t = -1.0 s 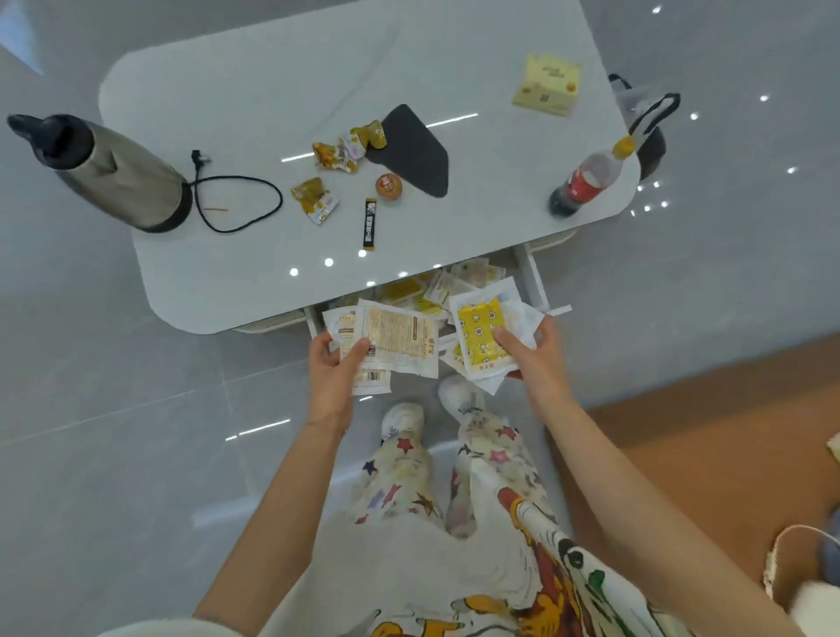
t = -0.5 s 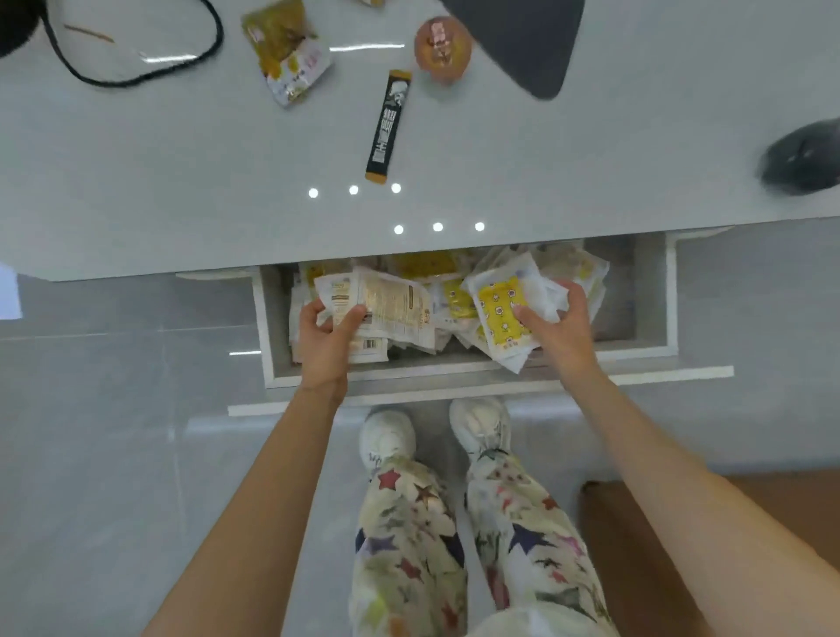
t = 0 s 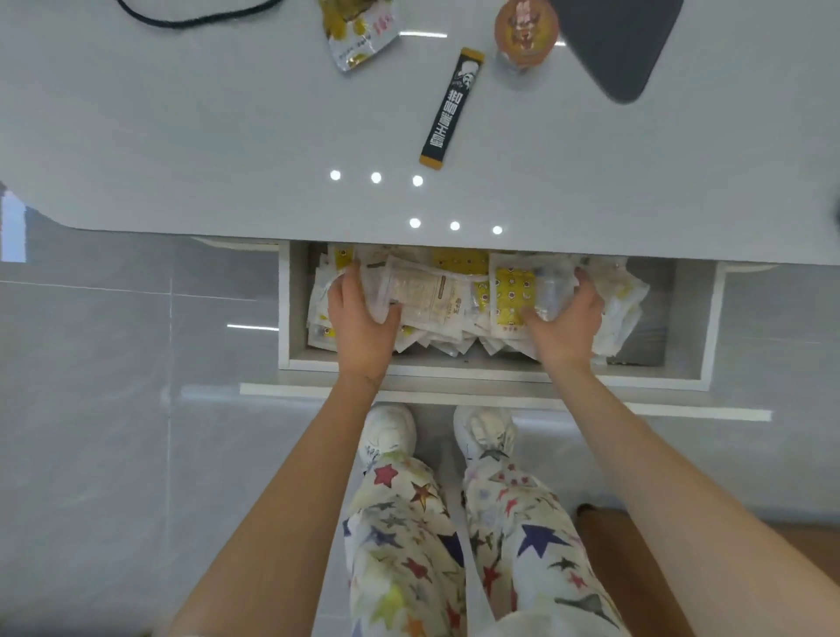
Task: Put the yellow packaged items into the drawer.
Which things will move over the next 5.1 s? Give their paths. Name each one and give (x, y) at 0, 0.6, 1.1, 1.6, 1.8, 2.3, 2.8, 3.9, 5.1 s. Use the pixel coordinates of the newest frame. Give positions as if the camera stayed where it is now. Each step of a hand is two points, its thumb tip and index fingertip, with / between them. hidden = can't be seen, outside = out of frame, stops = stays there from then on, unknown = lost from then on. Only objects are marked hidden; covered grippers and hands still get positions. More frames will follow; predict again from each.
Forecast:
left hand: (398, 300)/(358, 262) outside unknown
right hand: (520, 306)/(573, 273) outside unknown

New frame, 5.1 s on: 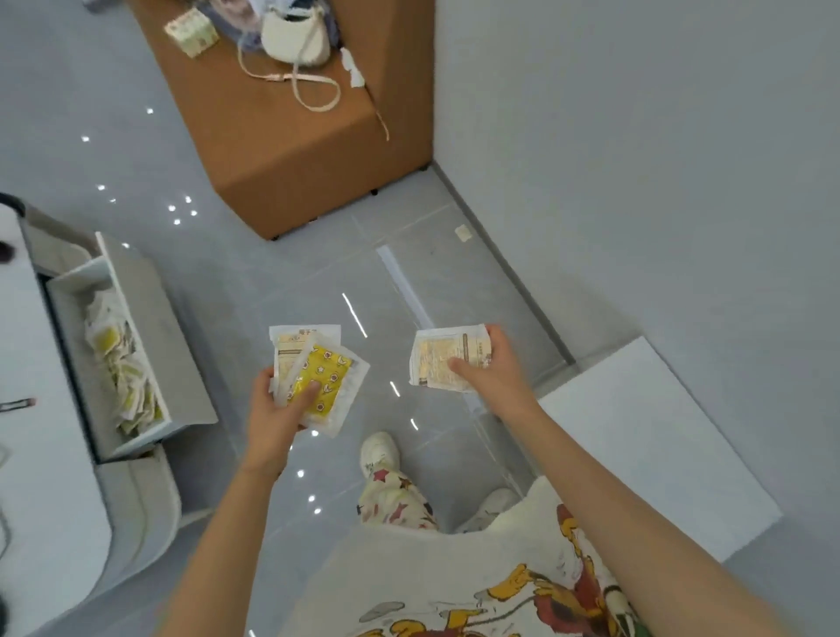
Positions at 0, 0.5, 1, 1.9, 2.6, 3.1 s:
pair of yellow and beige packets: (318, 376) (89, 373) (24, 331) outside (90, 382) (100, 387)
single beige packet: (450, 357) (205, 303) (100, 242) outside (79, 341) (95, 353)
left hand: (317, 380)/(293, 366) (105, 379)/(52, 375) (34, 335)/(2, 355) outside (100, 382)/(98, 400) (108, 389)/(109, 407)
right hand: (450, 361)/(468, 336) (218, 308)/(235, 275) (113, 247)/(119, 220) outside (82, 340)/(86, 332) (106, 353)/(97, 347)

